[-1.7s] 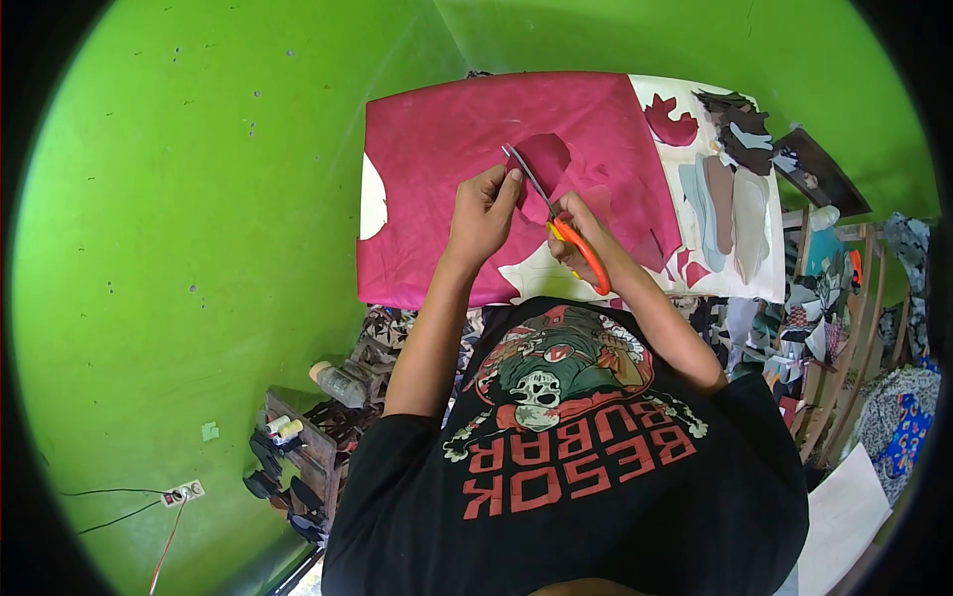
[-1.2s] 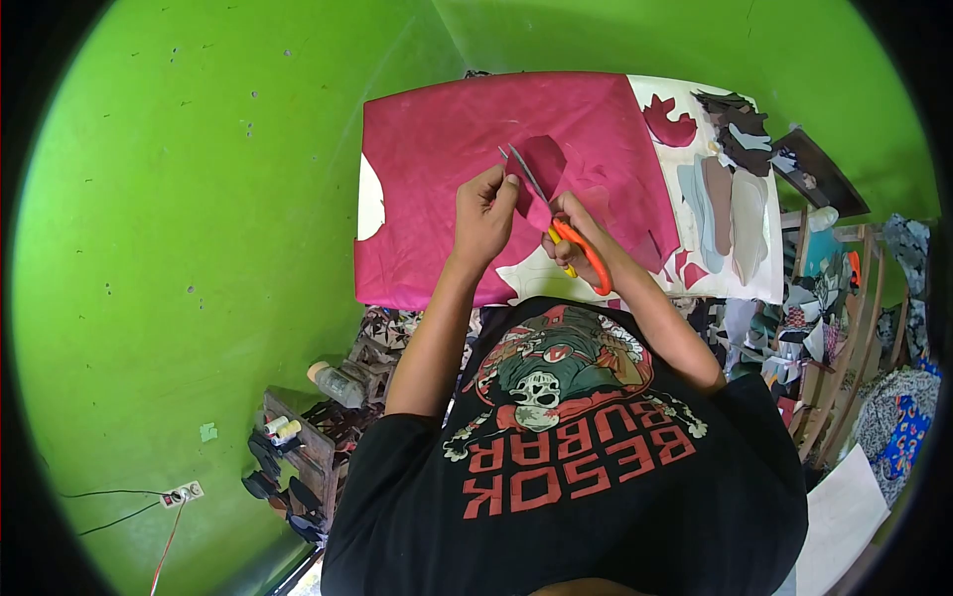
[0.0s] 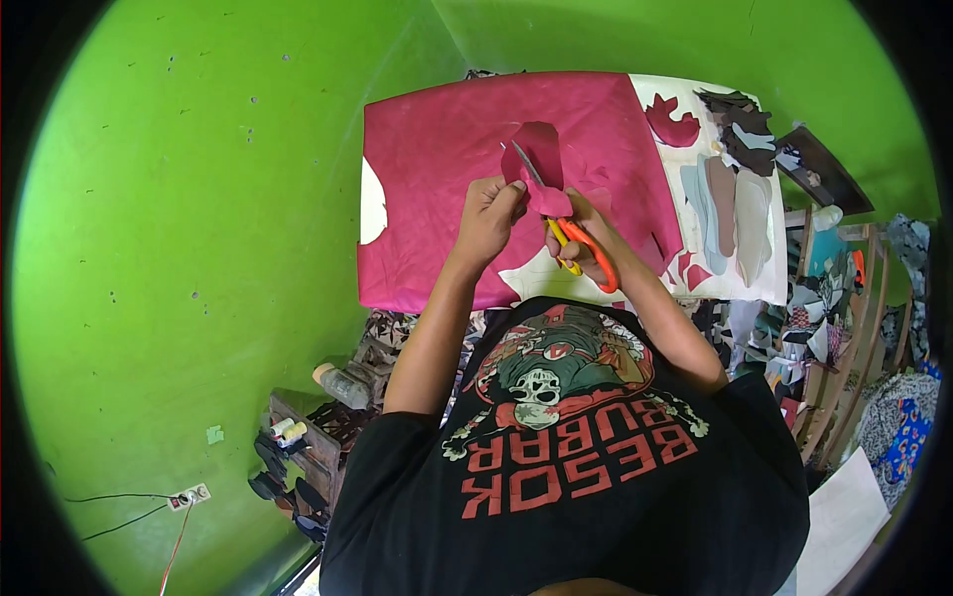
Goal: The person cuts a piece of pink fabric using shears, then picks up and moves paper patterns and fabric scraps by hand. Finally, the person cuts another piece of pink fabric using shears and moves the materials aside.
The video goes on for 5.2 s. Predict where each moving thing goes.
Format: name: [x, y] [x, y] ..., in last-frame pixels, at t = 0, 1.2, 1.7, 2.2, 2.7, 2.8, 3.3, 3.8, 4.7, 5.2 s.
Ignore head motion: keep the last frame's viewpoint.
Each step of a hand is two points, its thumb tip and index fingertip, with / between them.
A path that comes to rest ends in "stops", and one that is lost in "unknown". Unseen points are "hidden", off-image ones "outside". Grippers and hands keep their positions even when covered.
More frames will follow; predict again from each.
curved pink fabric piece: [533, 173] [538, 183] [538, 191] [542, 193] [540, 197] [542, 198] [544, 195] [548, 193] [547, 190] [540, 191]
left hand: [520, 183]/[515, 210] [524, 177]/[525, 199] [522, 180]/[526, 202] [527, 185]/[527, 210] [531, 191]/[528, 215] [531, 191]/[529, 214] [529, 193]/[533, 217] [527, 185]/[527, 205] [528, 184]/[530, 204] [516, 170]/[519, 195]
right hand: [543, 242]/[550, 221] [587, 250]/[550, 216] [560, 211]/[558, 224] [571, 258]/[558, 252] [558, 252]/[560, 255] [565, 264]/[558, 257] [588, 248]/[558, 258] [582, 246]/[554, 252] [576, 242]/[551, 245] [561, 239]/[548, 236]

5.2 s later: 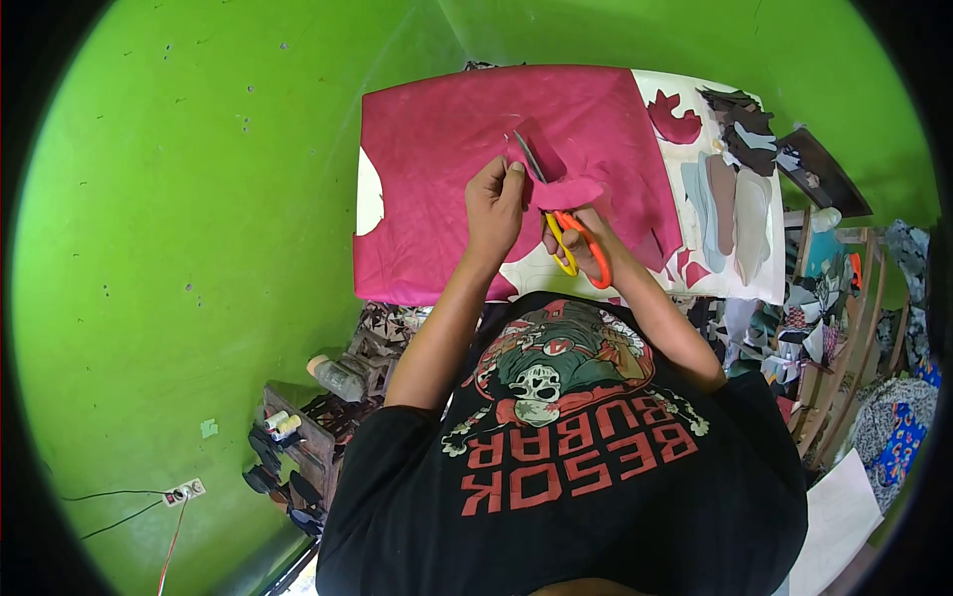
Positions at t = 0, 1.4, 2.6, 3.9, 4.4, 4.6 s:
shears with orange and yellow handles: [552, 206] [557, 198] [586, 219] [502, 169] [518, 164] [536, 148]
curved pink fabric piece: [543, 185] [552, 180] [576, 194] [496, 149] [514, 149] [529, 133]
left hand: [519, 163]/[522, 189] [525, 163]/[528, 188] [555, 179]/[540, 162] [490, 147]/[474, 118] [492, 133]/[474, 113] [511, 122]/[492, 104]
right hand: [565, 234]/[550, 230] [582, 228]/[557, 228] [595, 223]/[577, 231] [481, 206]/[520, 155] [499, 190]/[520, 155] [524, 176]/[538, 147]

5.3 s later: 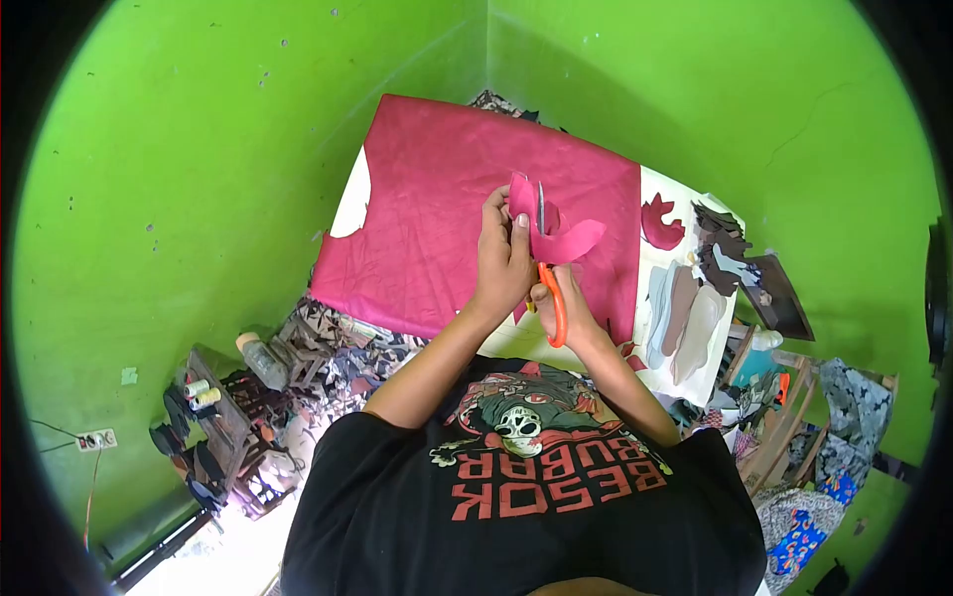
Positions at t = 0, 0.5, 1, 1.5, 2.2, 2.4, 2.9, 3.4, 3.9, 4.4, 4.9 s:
shears with orange and yellow handles: [543, 258] [535, 260] [532, 258] [526, 264] [529, 278] [532, 282] [534, 281] [533, 279] stops
curved pink fabric piece: [546, 244] [541, 244] [536, 241] [529, 249] [535, 265] stops
left hand: [524, 215]/[516, 188] [525, 214]/[516, 188] [515, 209]/[515, 197] [512, 217]/[515, 219] [518, 234]/[523, 229] [519, 236]/[525, 233] [521, 240]/[527, 242] [519, 235]/[523, 242] [517, 228]/[519, 241] [524, 229]/[522, 244] [515, 229]/[524, 240]
right hand: [526, 292]/[532, 255] [537, 296]/[524, 251] [536, 299]/[521, 253] [516, 301]/[523, 252] [522, 321]/[518, 270] [519, 321]/[520, 271] [525, 317]/[517, 285] [511, 317]/[524, 272] [522, 314]/[525, 270] [525, 309]/[525, 279] [522, 304]/[525, 283]

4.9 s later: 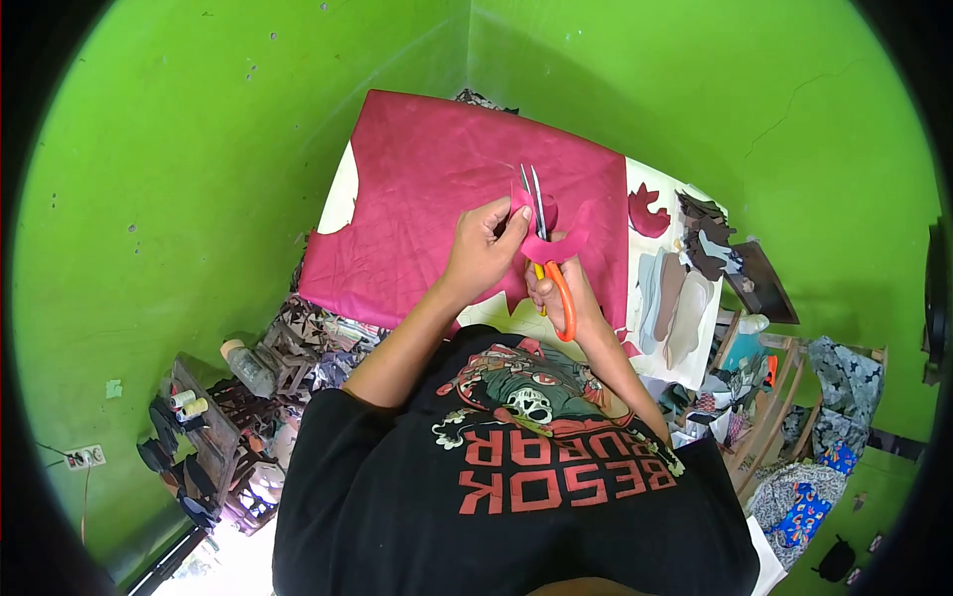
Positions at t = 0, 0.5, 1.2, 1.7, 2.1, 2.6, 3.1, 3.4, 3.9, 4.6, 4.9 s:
curved pink fabric piece: [539, 247] [537, 248] [536, 251] [530, 249] [527, 251] [518, 255] [508, 262] [505, 268] [510, 269] stops
left hand: [522, 210]/[529, 221] [525, 217]/[530, 223] [526, 225]/[535, 226] [520, 214]/[517, 217] [517, 213]/[521, 221] [515, 215]/[517, 228] [516, 227]/[516, 240] [512, 210]/[513, 212] [515, 212]/[512, 222] [515, 215]/[516, 221] [522, 216]/[525, 219]
right hand: [535, 281]/[531, 265] [530, 277]/[532, 294] [532, 283]/[532, 297] [532, 280]/[525, 291] [522, 281]/[529, 279] [522, 282]/[533, 285] [525, 284]/[541, 287] [519, 285]/[536, 283] [524, 283]/[523, 272] [539, 286]/[520, 267] [556, 286]/[509, 263]

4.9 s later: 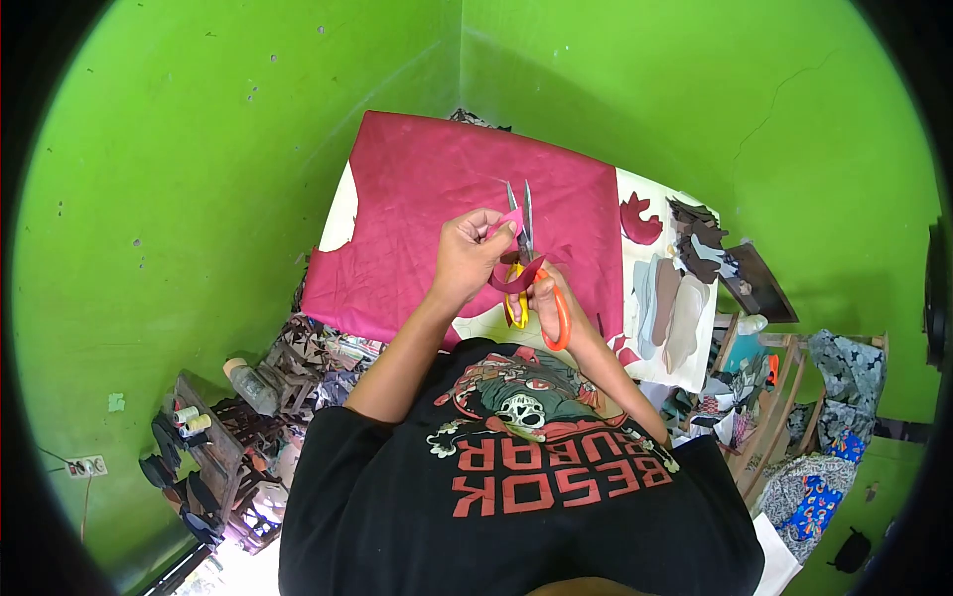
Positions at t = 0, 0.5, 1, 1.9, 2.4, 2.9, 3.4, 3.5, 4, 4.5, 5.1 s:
shears with orange and yellow handles: [530, 264] [530, 264] [530, 264] [539, 252] [581, 239] [572, 239] [591, 233] [582, 237] [539, 295] [519, 318] [519, 309]
curved pink fabric piece: [506, 280] [503, 281] [500, 283] [494, 271] [491, 253] [504, 255] [524, 247] [518, 240] [476, 223] [486, 237] [504, 229]
left hand: [515, 224]/[517, 227] [512, 223]/[510, 230] [512, 223]/[513, 223] [509, 224]/[511, 229] [474, 203]/[482, 193] [471, 206]/[487, 195] [507, 238]/[509, 200] [505, 233]/[503, 194] [462, 219]/[452, 177] [471, 232]/[468, 198] [493, 226]/[489, 200]
right hand: [548, 286]/[505, 269] [540, 287]/[506, 271] [530, 287]/[510, 271] [526, 265]/[521, 248] [549, 253]/[556, 230] [541, 254]/[550, 229] [556, 245]/[573, 225] [547, 250]/[565, 229] [529, 312]/[538, 297] [523, 338]/[527, 322] [519, 322]/[535, 304]

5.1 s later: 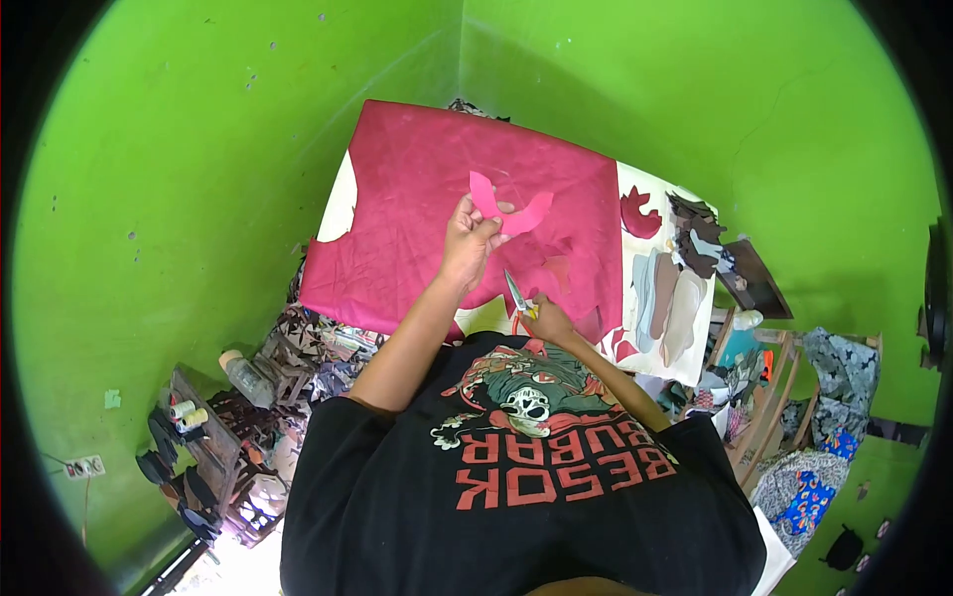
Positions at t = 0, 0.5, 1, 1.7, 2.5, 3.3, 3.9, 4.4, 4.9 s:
curved pink fabric piece: [509, 222] [536, 281] [574, 297] [645, 219] [637, 219] stops
left hand: [498, 219]/[494, 192] [534, 280]/[533, 261] [559, 288]/[560, 287] [529, 316]/[525, 296] [489, 329]/[477, 297] [489, 295]/[492, 259] [489, 350]/[504, 305] [507, 361]/[517, 326] [508, 361]/[509, 349]
right hand: [519, 314]/[535, 296] [570, 291]/[558, 291] [592, 295]/[592, 295] [652, 225]/[653, 222] [606, 288]/[616, 281] [596, 352]/[611, 350] [612, 349]/[614, 352] [620, 346]/[599, 345] [593, 356]/[590, 355]

